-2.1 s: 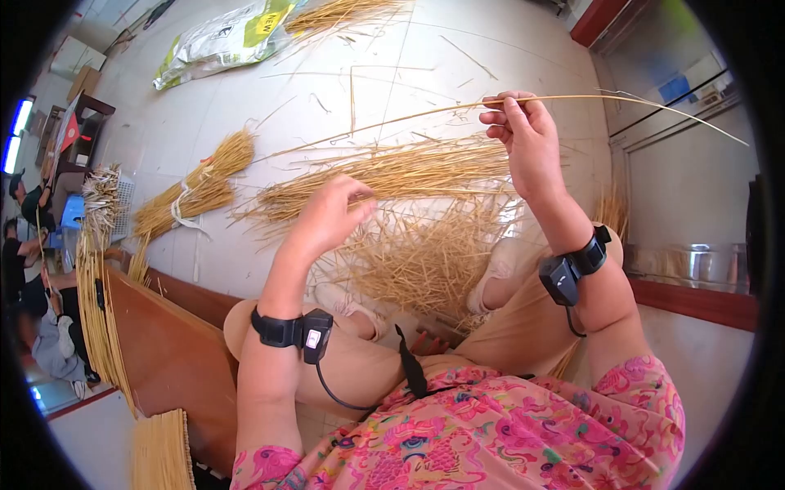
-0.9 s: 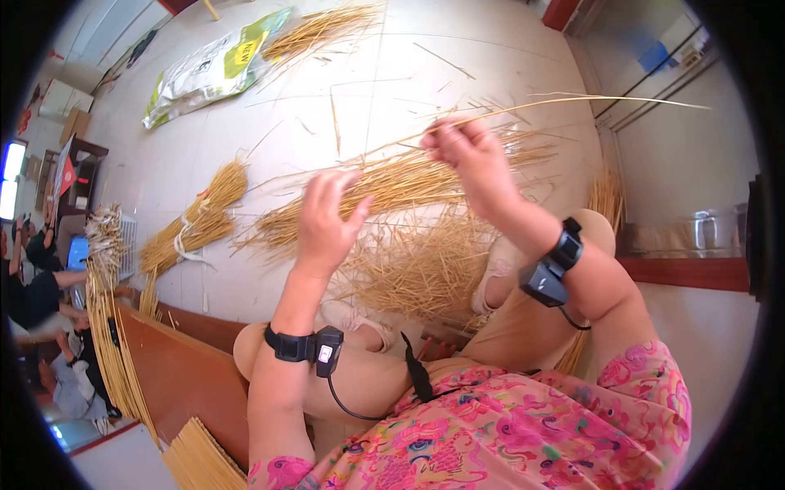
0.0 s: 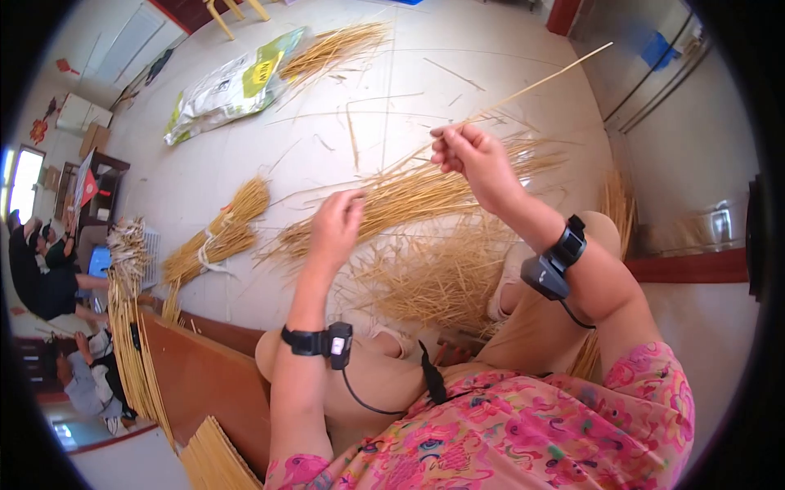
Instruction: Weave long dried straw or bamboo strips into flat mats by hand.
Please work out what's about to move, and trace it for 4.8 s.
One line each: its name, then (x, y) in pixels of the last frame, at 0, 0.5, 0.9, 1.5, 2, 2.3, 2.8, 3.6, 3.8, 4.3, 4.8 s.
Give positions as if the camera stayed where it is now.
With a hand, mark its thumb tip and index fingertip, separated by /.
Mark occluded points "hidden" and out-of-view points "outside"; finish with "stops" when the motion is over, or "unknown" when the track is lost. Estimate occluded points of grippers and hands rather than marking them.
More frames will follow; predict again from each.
long dried straw stalk: (466, 122) (452, 155) (438, 170) (444, 148) (476, 128) (467, 136) (474, 118) (464, 138) (462, 138) (460, 137) (447, 143)
left hand: (358, 202)/(360, 194) (382, 201)/(388, 200) (357, 191)/(358, 192) (302, 190)/(307, 186) (387, 217)/(383, 206) (372, 208)/(372, 199) (367, 209)/(368, 201) (379, 207)/(381, 198) (381, 208)/(383, 200) stops
right hand: (448, 131)/(435, 136) (405, 188)/(392, 188) (406, 190)/(394, 191) (421, 163)/(409, 168) (453, 139)/(439, 141) (422, 170)/(409, 173) (460, 124)/(447, 129) (421, 174)/(404, 178) (421, 173)/(405, 176) (411, 263)/(410, 263) (415, 173)/(412, 178)

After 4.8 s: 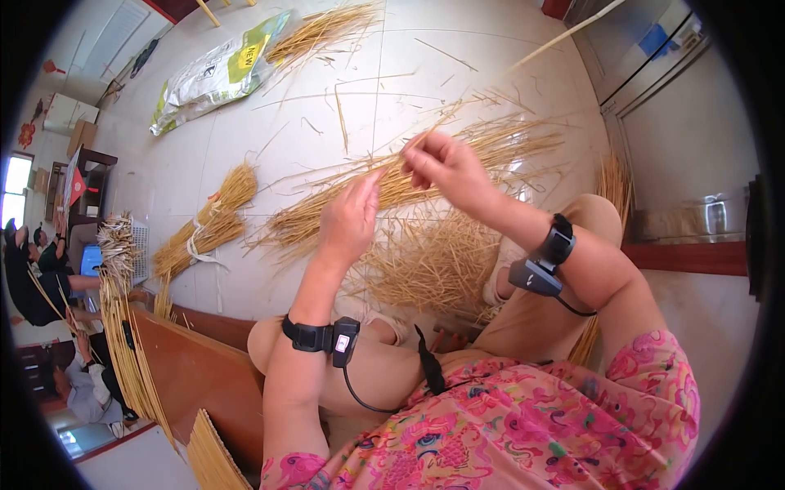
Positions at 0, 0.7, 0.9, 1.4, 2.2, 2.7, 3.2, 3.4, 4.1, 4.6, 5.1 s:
long dried straw stalk: (444, 120) (435, 111) (537, 71) (649, 210) hidden hidden hidden hidden hidden hidden hidden
long dried straw stalk: hidden hidden hidden hidden hidden hidden hidden hidden hidden (422, 93) (457, 110)
left hand: (375, 188)/(379, 176) (390, 197)/(394, 200) (367, 209)/(351, 184) (376, 225)/(371, 190) (374, 231)/(366, 205) (363, 234)/(356, 216) (296, 218)/(287, 202) (294, 219)/(285, 203) (310, 222)/(299, 205) (334, 192)/(318, 174) (368, 175)/(370, 163)
right hand: (409, 152)/(406, 157) (427, 126)/(423, 139) (544, 49)/(536, 58) (629, 286)/(629, 286) (618, 276)/(614, 284) (414, 167)/(414, 168) (432, 190)/(428, 197) (433, 192)/(431, 194) (439, 177)/(436, 179) (428, 83)/(424, 89) (421, 123)/(417, 130)

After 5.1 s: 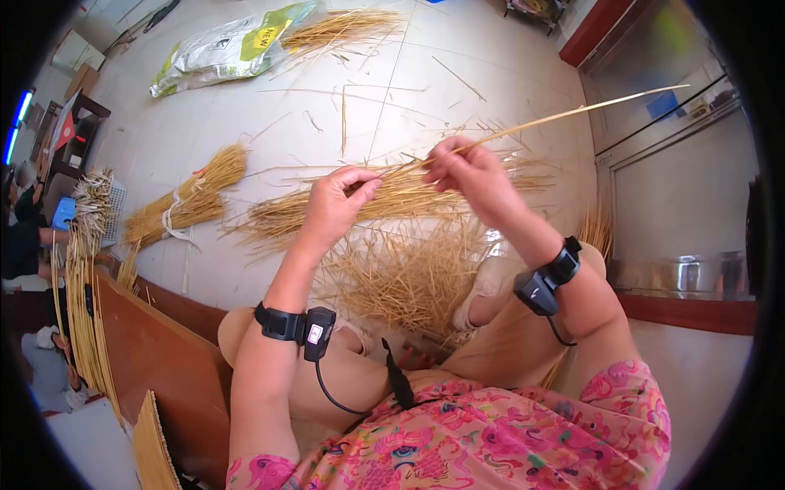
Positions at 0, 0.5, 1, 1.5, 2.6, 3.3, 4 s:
long dried straw stalk: (478, 141) (476, 146) (473, 153) (480, 143) (460, 146) stops
left hand: (377, 186)/(380, 174) (370, 191)/(373, 188) (333, 160)/(343, 166) (280, 154)/(288, 161) (368, 212)/(370, 204) stops
right hand: (443, 146)/(436, 153) (432, 157)/(427, 163) (424, 163)/(419, 171) (463, 140)/(452, 152) (428, 163)/(426, 170) (437, 156)/(433, 164) (430, 161)/(424, 168)

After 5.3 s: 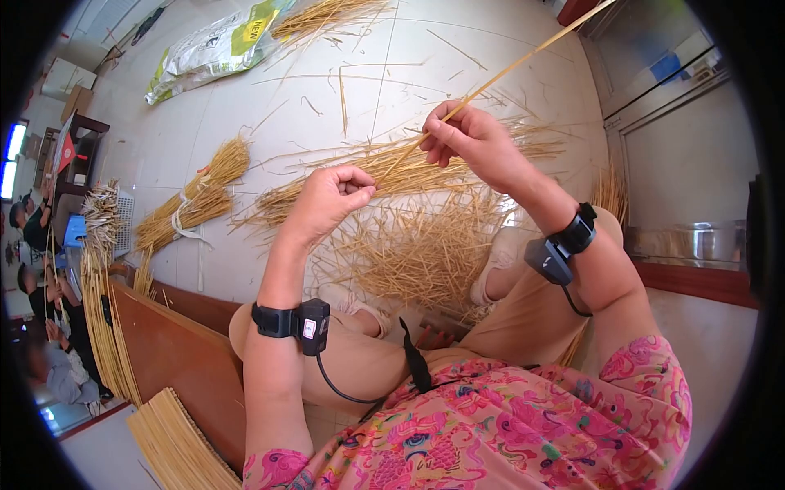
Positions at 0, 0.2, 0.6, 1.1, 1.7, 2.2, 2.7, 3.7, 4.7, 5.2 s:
long dried straw stalk: (464, 104) (461, 104) (461, 107) (457, 107) (459, 109) (467, 105) (483, 112) (442, 117) (461, 128) (468, 123)
left hand: (373, 191)/(373, 187) (373, 194)/(375, 189) (371, 195)/(370, 190) (372, 194)/(371, 191) (366, 191)/(365, 188) (318, 160)/(324, 160) (395, 180)/(385, 164) (364, 165)/(363, 163) (348, 151)/(354, 154) (381, 181)/(383, 176)
right hand: (433, 122)/(428, 129) (429, 128)/(426, 133) (427, 132)/(423, 139) (426, 130)/(423, 135) (423, 135)/(420, 139) (437, 117)/(432, 121) (409, 155)/(403, 158) (454, 104)/(443, 114) (414, 145)/(406, 156) (407, 157)/(407, 160)

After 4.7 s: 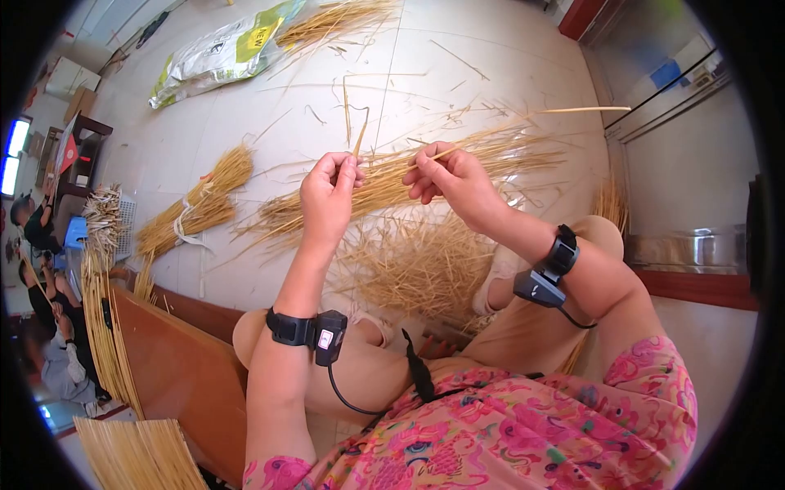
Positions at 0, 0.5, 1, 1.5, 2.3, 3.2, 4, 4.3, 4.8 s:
long dried straw stalk: (466, 140) (472, 135) (481, 147) (486, 154) (479, 124) (482, 128) (491, 120) (496, 136) (485, 122)
left hand: (354, 162)/(359, 165) (386, 192)/(388, 186) (377, 177)/(380, 178) (327, 166)/(326, 173) (375, 185)/(375, 181) (322, 165)/(324, 164) (383, 204)/(385, 204) (352, 180)/(356, 183) (384, 195)/(388, 192)
right hand: (420, 156)/(412, 168) (413, 168)/(413, 171) (407, 174)/(410, 179) (405, 182)/(407, 186) (422, 156)/(421, 157) (423, 158)/(421, 159) (410, 183)/(408, 186) (410, 182)/(407, 183) (417, 170)/(410, 171)

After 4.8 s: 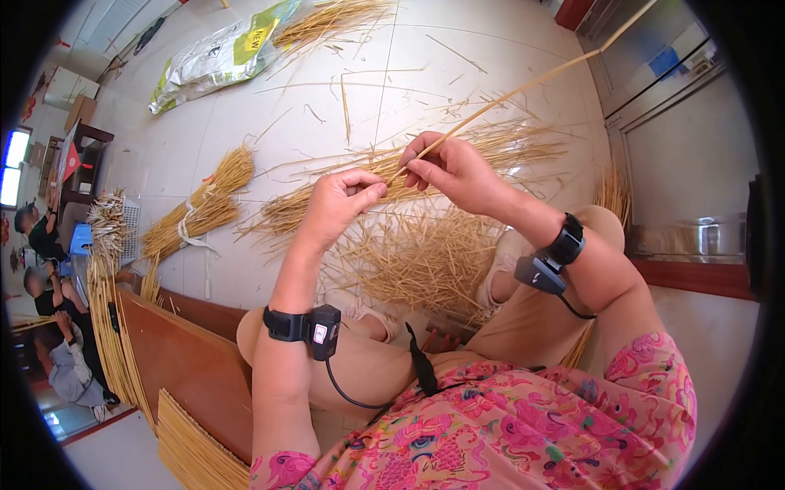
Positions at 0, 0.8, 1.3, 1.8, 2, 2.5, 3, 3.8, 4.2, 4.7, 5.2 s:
long dried straw stalk: (478, 114) (506, 93) (479, 73) (294, 111) (333, 98) (682, 182) hidden hidden hidden hidden hidden
left hand: (380, 190)/(384, 187) (386, 191)/(381, 180) (339, 175)/(337, 175) (321, 142)/(346, 144) (316, 139)/(342, 128) (321, 154)/(318, 151) (330, 162)/(323, 158) (337, 165)/(329, 158) (349, 164)/(332, 153) (310, 162)/(291, 150) (268, 167)/(254, 158)
right hand: (411, 164)/(405, 165) (411, 158)/(404, 158) (516, 53)/(502, 51) (379, 249)/(371, 243) (378, 225)/(382, 236) (663, 242)/(662, 242) (566, 414)/(567, 411) (603, 251)/(600, 252) (631, 88)/(610, 84) (400, 198)/(401, 201) (393, 181)/(393, 187)

